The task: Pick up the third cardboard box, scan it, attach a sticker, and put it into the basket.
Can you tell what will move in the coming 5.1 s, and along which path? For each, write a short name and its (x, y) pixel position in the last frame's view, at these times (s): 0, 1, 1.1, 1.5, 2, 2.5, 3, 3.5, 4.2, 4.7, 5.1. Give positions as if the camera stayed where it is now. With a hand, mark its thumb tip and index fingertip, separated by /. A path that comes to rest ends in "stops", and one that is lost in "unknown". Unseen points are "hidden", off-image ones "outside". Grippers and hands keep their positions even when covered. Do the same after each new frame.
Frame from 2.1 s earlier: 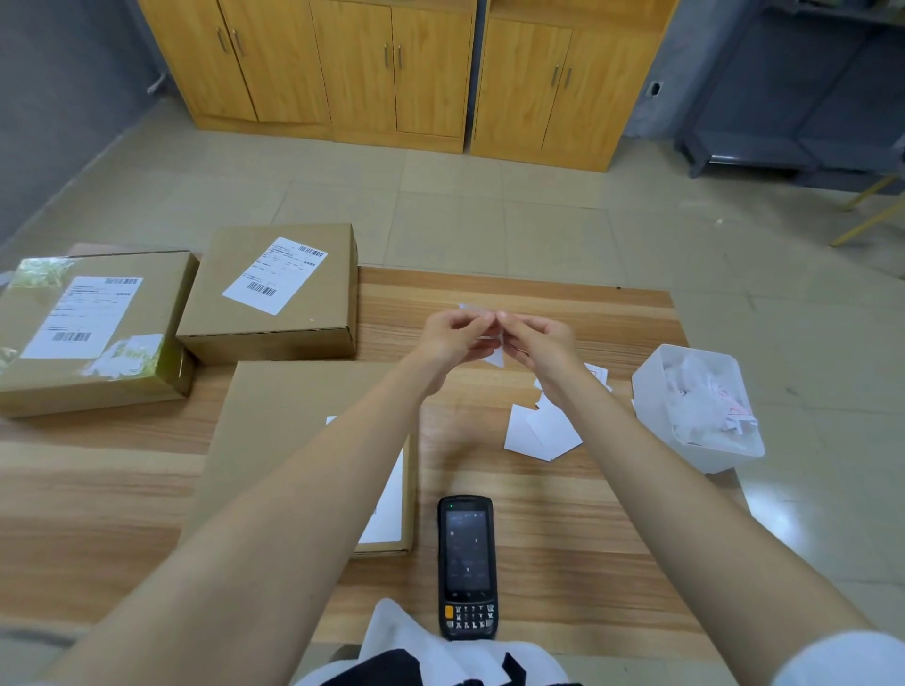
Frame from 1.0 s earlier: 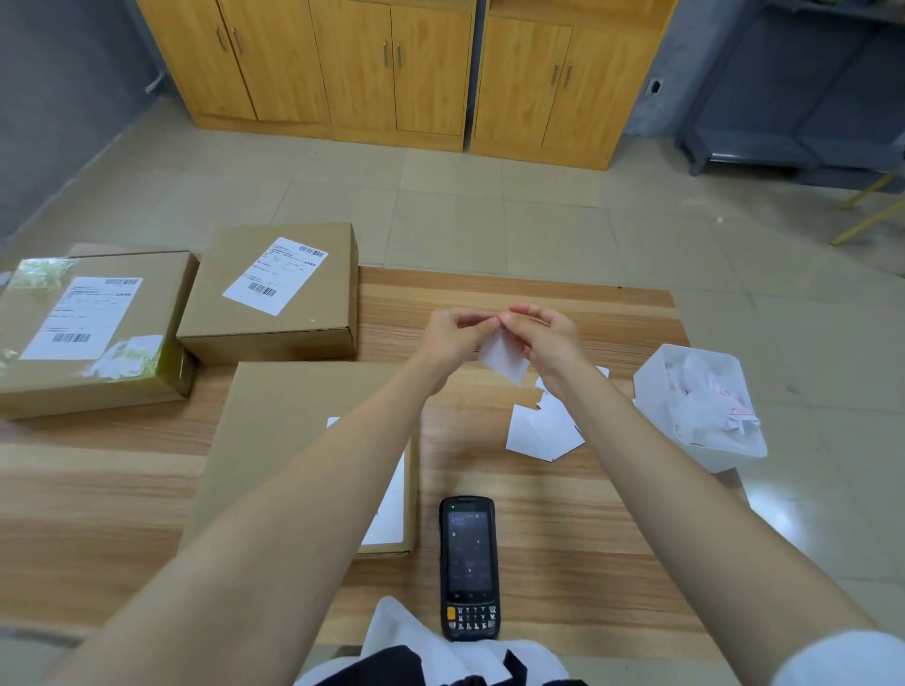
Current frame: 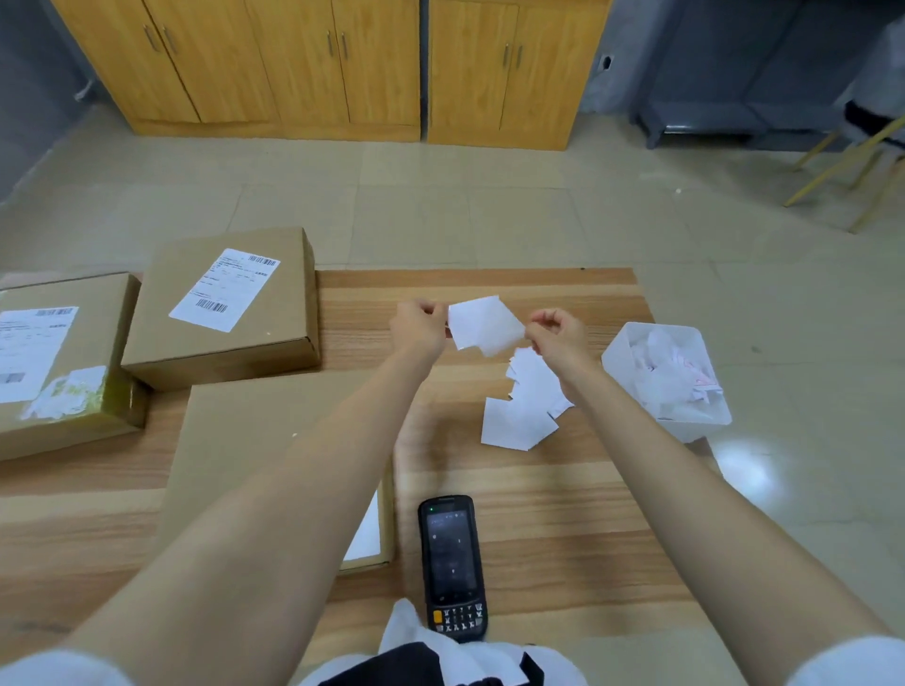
cardboard box with straight corner label: (280, 474) (280, 474) (280, 474) (280, 474) (280, 474) (280, 474) (280, 474) (280, 474) (285, 478) (169, 560) outside
white sticker with red characters: (474, 321) (555, 350) (550, 346) (547, 337) (422, 359) (289, 470) (243, 540) (247, 541) (261, 542) (170, 647) outside
sticker backing paper: (503, 334) (670, 354) (672, 349) hidden hidden hidden hidden hidden hidden hidden hidden
left hand: (436, 309)/(449, 316) (529, 338)/(535, 333) (526, 333)/(530, 331) (524, 328)/(531, 329) (399, 376)/(384, 359) (255, 493)/(238, 480) (219, 546)/(204, 548) (227, 551)/(204, 513) (218, 593)/(172, 479) outside/(3, 628) outside
right hand: (528, 331)/(525, 320) (675, 370)/(677, 339) (676, 365)/(690, 337) (537, 359)/(551, 337) (444, 356)/(433, 356) (317, 485)/(315, 467) (284, 535)/(286, 530) (260, 546)/(264, 521) (297, 550)/(337, 423) (218, 612)/(240, 460) outside

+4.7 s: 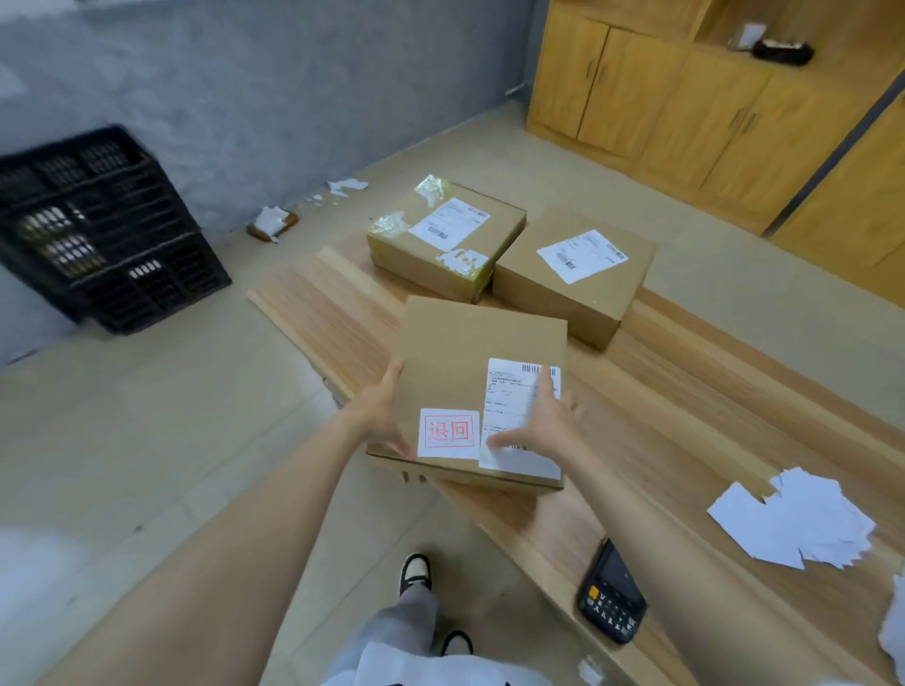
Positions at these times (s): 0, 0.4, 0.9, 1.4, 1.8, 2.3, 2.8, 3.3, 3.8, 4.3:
cardboard box with straight corner label: (477, 386) (328, 357) (101, 280) (39, 204) (18, 133) (1, 111) (21, 107) (66, 133) (92, 160) (109, 187)
white sticker with red characters: (448, 433) (313, 411) (98, 330) (44, 244) (27, 167) (2, 138) (21, 128) (67, 152) (94, 177) (113, 202)
left hand: (413, 457)/(395, 352) (284, 445)/(231, 354) (68, 363)/outside (25, 267)/outside (11, 181)/outside outside (8, 135)/outside (57, 157)/(21, 144) (85, 182)/(50, 171) (104, 207)/(72, 200)
right hand: (485, 437)/(547, 363) (345, 394)/(384, 321) (136, 312)/(162, 245) (71, 225)/(90, 176) (48, 151)/(63, 114) (23, 127)/(45, 99) (40, 118)/(58, 95) (85, 143)/(94, 123) (111, 169)/(117, 149) (129, 194)/(131, 174)

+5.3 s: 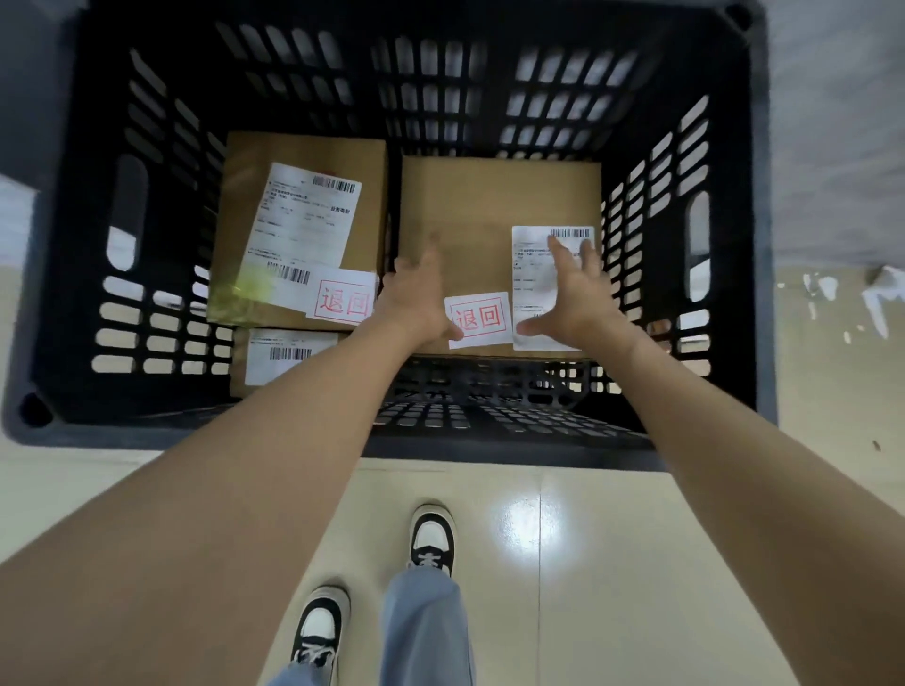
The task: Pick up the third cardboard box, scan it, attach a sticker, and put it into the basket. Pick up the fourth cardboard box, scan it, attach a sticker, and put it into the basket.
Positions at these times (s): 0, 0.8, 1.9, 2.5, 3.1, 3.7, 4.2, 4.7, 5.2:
cardboard box with straight corner label: (499, 257) (458, 308) (458, 308) hidden hidden hidden hidden hidden hidden
white sticker with red characters: (478, 320) outside hidden hidden hidden hidden hidden hidden hidden

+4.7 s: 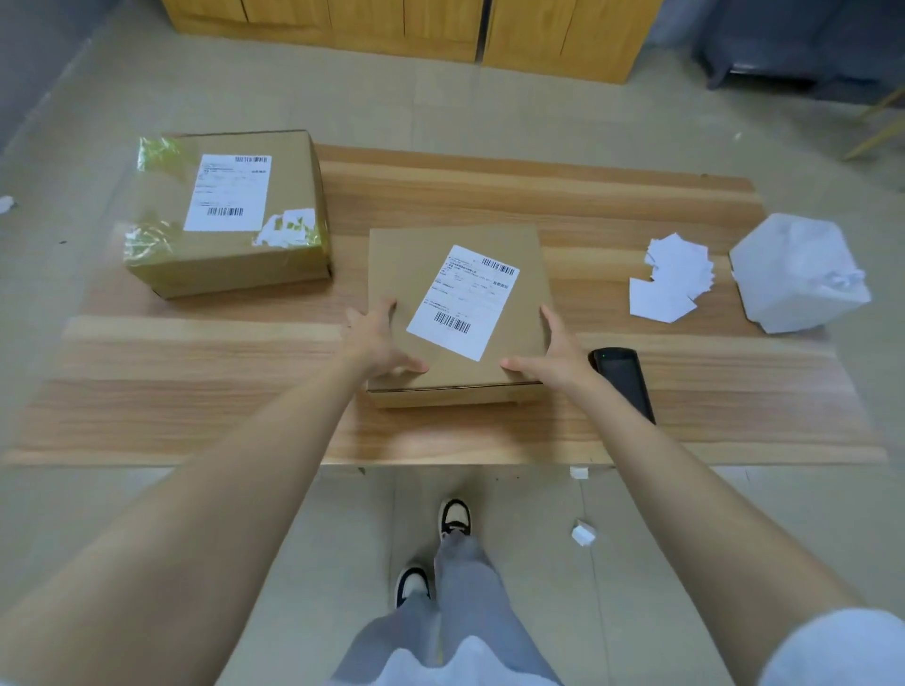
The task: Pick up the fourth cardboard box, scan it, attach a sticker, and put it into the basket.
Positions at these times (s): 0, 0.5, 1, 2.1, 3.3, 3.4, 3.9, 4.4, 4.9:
cardboard box with slanted label: (458, 310) (468, 315) (469, 315) (475, 325) (472, 303) (476, 299) (493, 287) stops
black handheld scanner: (624, 386) (619, 398) (615, 387) (535, 479) (603, 387) (609, 389) stops
white sticker with backing: hidden hidden hidden hidden hidden hidden hidden (666, 298) (630, 258)
left hand: (430, 369)/(394, 302) (449, 385)/(390, 297) (448, 393)/(384, 296) (456, 431)/(385, 321) (452, 374)/(395, 284) (453, 369)/(397, 280) (487, 269)/(418, 224) (528, 243)/(488, 215) (650, 229)/(629, 217)
right hand: (501, 363)/(544, 306) (592, 404)/(636, 366) (581, 400)/(601, 396) (521, 510)/(507, 497) (579, 417)/(605, 395) (583, 404)/(622, 384) (650, 286)/(680, 272) (676, 286)/(671, 279) (637, 221)/(635, 216)

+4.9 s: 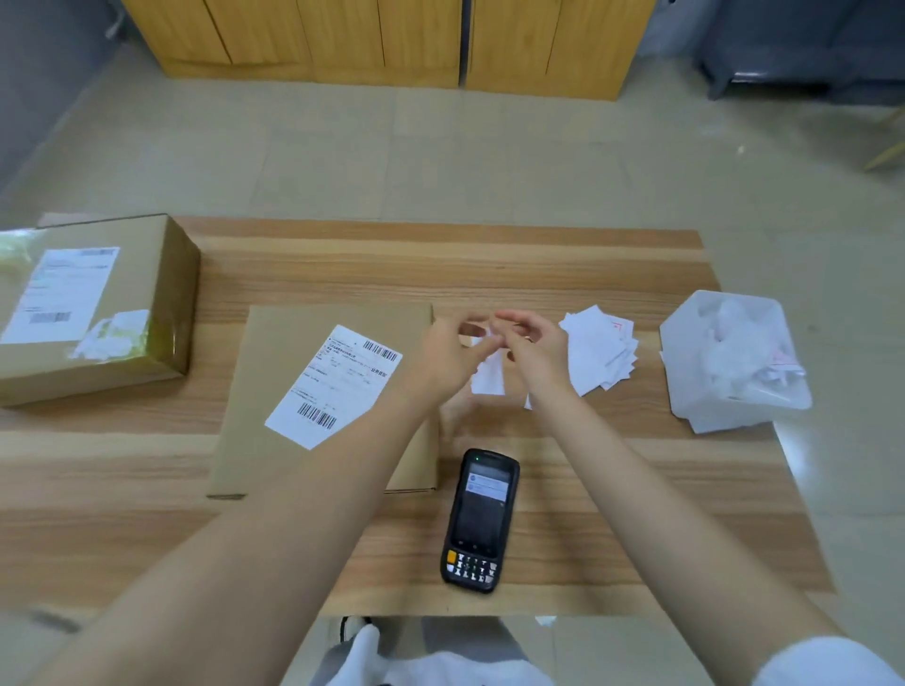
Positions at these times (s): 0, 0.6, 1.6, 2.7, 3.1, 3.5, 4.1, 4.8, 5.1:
white sticker with backing: (488, 368) (361, 412) (375, 372) (413, 347) (425, 341) (427, 350) (429, 360) stops
left hand: (502, 338)/(489, 317) (351, 379)/(354, 351) (362, 354)/(379, 358) (387, 341)/(403, 344) (397, 337)/(417, 341) (400, 338)/(423, 344) (404, 344)/(425, 345) (402, 354)/(425, 346) (406, 355)/(428, 345)
right hand: (497, 322)/(497, 314) (351, 365)/(365, 356) (367, 355)/(370, 358) (390, 349)/(382, 351) (403, 336)/(396, 344) (410, 334)/(410, 339) (413, 341)/(420, 344) stops

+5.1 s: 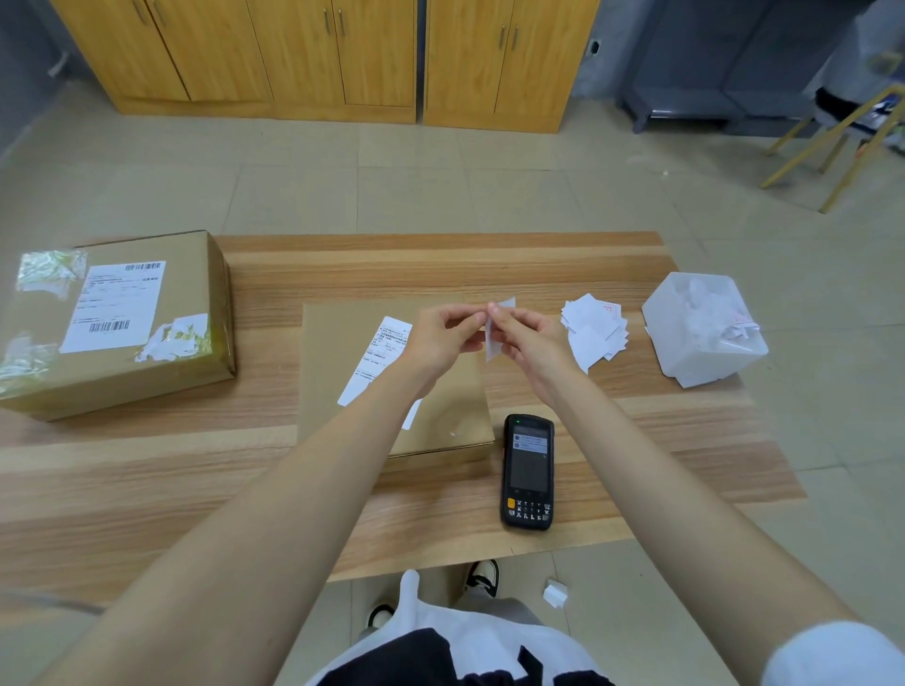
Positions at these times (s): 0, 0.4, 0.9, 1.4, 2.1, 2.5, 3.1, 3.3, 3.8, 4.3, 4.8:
white sticker with backing: (496, 325) (499, 324) (507, 297) (495, 328) (504, 310) (510, 313) (518, 321) (516, 320) (514, 313) stops
left hand: (482, 319)/(495, 312) (484, 317)/(497, 317) (484, 302)/(493, 311) (490, 318)/(515, 299) (496, 293)/(520, 300) (503, 294)/(528, 298) (509, 301)/(531, 303) (507, 299)/(530, 301) (506, 294)/(526, 305) (511, 291)/(535, 294) (508, 289)/(536, 283)
right hand: (486, 308)/(484, 315) (495, 302)/(490, 316) (490, 318)/(491, 311) (497, 284)/(495, 298) (498, 285)/(494, 293) (507, 288)/(503, 292) (513, 296)/(511, 297) (514, 292)/(508, 295) (511, 286)/(506, 291) stops

